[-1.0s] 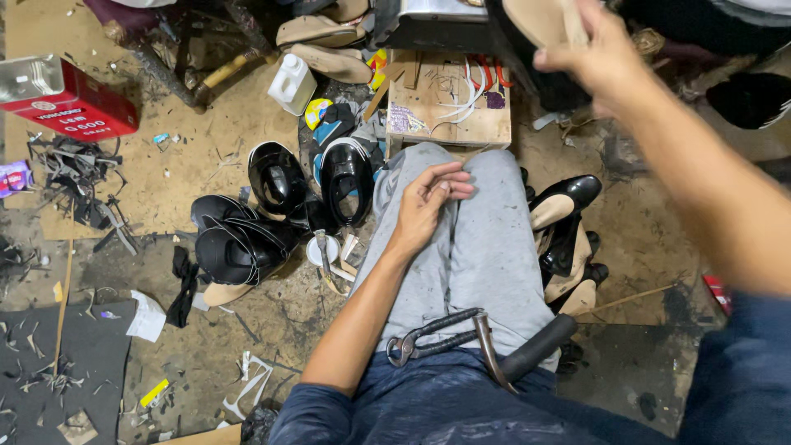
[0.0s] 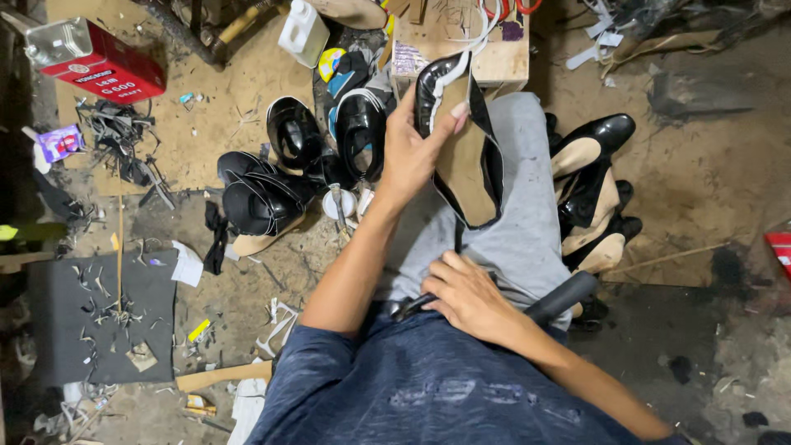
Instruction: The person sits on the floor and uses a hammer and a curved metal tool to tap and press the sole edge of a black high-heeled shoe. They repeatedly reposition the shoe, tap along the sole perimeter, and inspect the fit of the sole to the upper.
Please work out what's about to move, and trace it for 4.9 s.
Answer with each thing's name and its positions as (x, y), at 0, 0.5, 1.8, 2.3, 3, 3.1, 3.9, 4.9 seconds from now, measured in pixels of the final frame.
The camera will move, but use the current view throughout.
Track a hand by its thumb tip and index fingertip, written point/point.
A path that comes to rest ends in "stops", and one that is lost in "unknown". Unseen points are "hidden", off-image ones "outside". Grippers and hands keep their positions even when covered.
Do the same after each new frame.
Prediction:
black high-heeled shoe with white edge trim: (460, 138) (455, 180) (467, 147) (475, 162) (463, 133) (468, 134) (461, 128) (452, 142)
metal pincers with black handles: (426, 302) (532, 173) (584, 166) (550, 221) (522, 162) (533, 154) (516, 138) (510, 136)
left hand: (463, 109)/(452, 76) (473, 182)/(426, 120) (474, 154)/(464, 107) (485, 178)/(490, 127) (476, 137)/(474, 91) (482, 136)/(479, 94) (478, 129)/(467, 83) (442, 126)/(445, 65)
right hand: (428, 309)/(426, 292) (484, 199)/(508, 176) (549, 181)/(575, 182) (543, 239)/(517, 230) (501, 182)/(497, 177) (512, 190)/(520, 180) (501, 178)/(533, 155) (529, 186)/(539, 161)

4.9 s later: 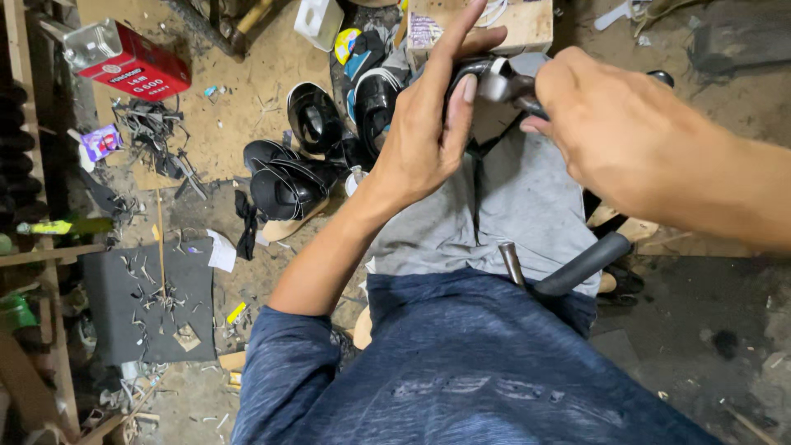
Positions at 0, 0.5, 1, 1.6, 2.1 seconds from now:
black high-heeled shoe with white edge trim: (476, 96) (468, 105) (470, 119) (471, 125) (469, 117)
metal pincers with black handles: (538, 89) (523, 108) (526, 119) (509, 135) (506, 170)
left hand: (465, 81)/(467, 13) (456, 90)/(452, 17) (454, 102)/(445, 27) (448, 114)/(438, 38) (435, 110)/(412, 37)
right hand: (559, 140)/(569, 111) (550, 142)/(557, 119) (541, 144)/(546, 133) (523, 159)/(536, 143) (486, 198)/(495, 173)

